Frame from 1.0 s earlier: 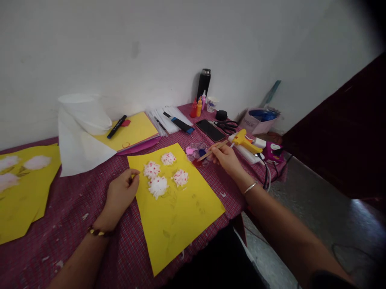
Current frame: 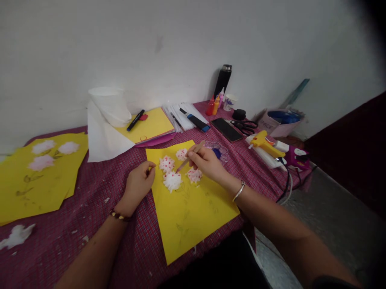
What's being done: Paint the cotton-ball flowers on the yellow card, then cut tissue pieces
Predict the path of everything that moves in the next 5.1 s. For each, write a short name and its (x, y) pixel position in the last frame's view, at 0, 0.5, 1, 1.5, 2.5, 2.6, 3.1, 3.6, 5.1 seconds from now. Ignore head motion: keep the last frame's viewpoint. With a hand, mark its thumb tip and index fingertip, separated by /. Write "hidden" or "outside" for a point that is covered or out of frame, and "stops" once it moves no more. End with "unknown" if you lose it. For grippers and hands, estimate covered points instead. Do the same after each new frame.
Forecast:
wooden craft stick: (189, 158) (188, 158) (231, 148) (223, 149) (183, 169) (183, 169) (183, 173) (212, 147) (187, 166)
right hand: (186, 154)/(186, 159) (183, 156)/(183, 160) (231, 142)/(230, 147) (219, 147)/(218, 151) (181, 164)/(182, 168) (181, 166)/(181, 170) (179, 172)/(180, 177) (208, 144)/(208, 148) (182, 167)/(182, 171)

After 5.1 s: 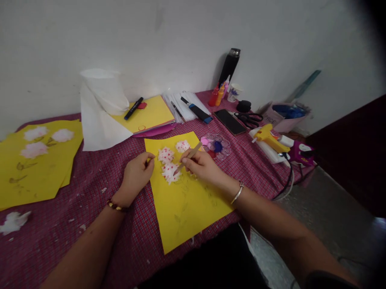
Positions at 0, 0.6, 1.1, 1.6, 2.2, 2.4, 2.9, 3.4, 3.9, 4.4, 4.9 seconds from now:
wooden craft stick: (188, 158) (189, 156) (191, 154) (237, 140) (193, 154) (185, 156) (193, 152) (189, 159) (226, 137) (231, 142) (190, 156)
right hand: (182, 158)/(182, 163) (185, 154)/(184, 158) (185, 155)/(184, 157) (231, 137)/(229, 140) (186, 156)/(186, 156) (180, 157)/(179, 158) (187, 153)/(188, 153) (186, 156)/(187, 159) (225, 132)/(220, 138) (224, 140)/(222, 146) (185, 156)/(185, 161)

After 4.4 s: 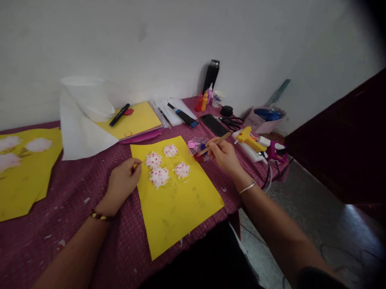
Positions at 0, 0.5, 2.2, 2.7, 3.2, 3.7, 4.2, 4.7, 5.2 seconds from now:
wooden craft stick: (213, 144) (176, 159) (221, 154) (224, 153) (188, 124) (166, 150) (157, 152) (155, 156) (157, 151)
yellow card with four red-dotted flowers: (173, 191) (173, 191) hidden hidden hidden (161, 205) (166, 204) stops
right hand: (207, 143)/(206, 148) (171, 160)/(171, 165) (216, 152)/(215, 154) (217, 153)/(215, 155) (190, 122)/(184, 126) (164, 150)/(163, 153) (157, 153)/(153, 154) (154, 155)/(151, 158) (155, 150)/(154, 153)

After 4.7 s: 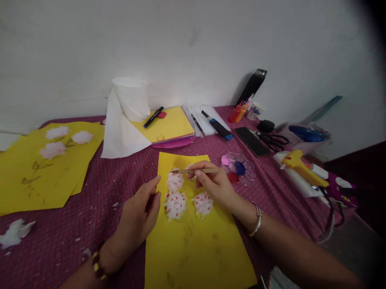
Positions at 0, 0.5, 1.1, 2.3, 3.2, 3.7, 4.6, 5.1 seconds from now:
wooden craft stick: (195, 171) (197, 166) (184, 165) (187, 161) (189, 163) (187, 165) (186, 169) (195, 167)
left hand: (157, 195)/(159, 177) (158, 188)/(163, 183) (157, 189)/(164, 183) (158, 188)/(162, 181) (156, 189)/(162, 182) (157, 189)/(162, 183) (158, 188)/(162, 183) (154, 187)/(153, 176)
right hand: (194, 171)/(189, 172) (197, 164)/(192, 167) (181, 163)/(178, 168) (186, 157)/(185, 163) (188, 158)/(188, 165) (186, 161)/(185, 167) (184, 164)/(183, 170) (191, 164)/(189, 172)

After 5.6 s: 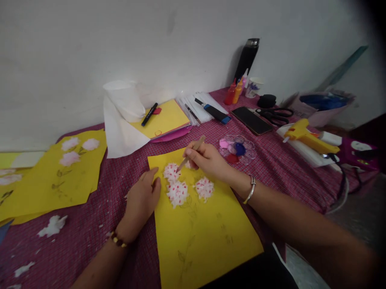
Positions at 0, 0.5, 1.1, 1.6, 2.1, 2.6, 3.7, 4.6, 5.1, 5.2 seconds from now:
wooden craft stick: (191, 153) (183, 162) (183, 162) (183, 161) (180, 163) (178, 165) (179, 176) (181, 167) (186, 166) (184, 171)
right hand: (185, 151)/(185, 158) (178, 161)/(180, 170) (178, 160)/(180, 168) (178, 159)/(179, 168) (174, 163)/(178, 175) (172, 165)/(174, 177) (173, 178)/(176, 184) (176, 168)/(179, 173) (176, 169)/(181, 179) (174, 174)/(179, 182)

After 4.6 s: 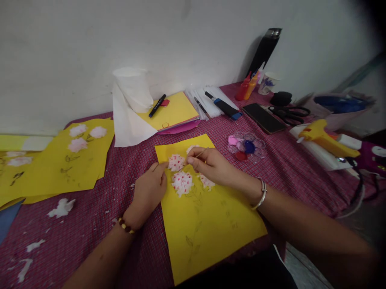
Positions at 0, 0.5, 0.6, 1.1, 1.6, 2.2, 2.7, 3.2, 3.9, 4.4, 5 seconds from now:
wooden craft stick: (191, 160) (196, 159) (193, 164) (197, 165) (203, 163) (200, 168) (196, 171) (195, 173) (193, 173) (191, 178) (190, 177)
right hand: (186, 160)/(188, 166) (186, 161)/(189, 172) (183, 166)/(187, 175) (189, 166)/(194, 175) (194, 161)/(200, 171) (192, 165)/(198, 175) (188, 171)/(194, 179) (186, 177)/(195, 187) (185, 173)/(192, 183) (183, 179)/(192, 190) (182, 177)/(186, 187)

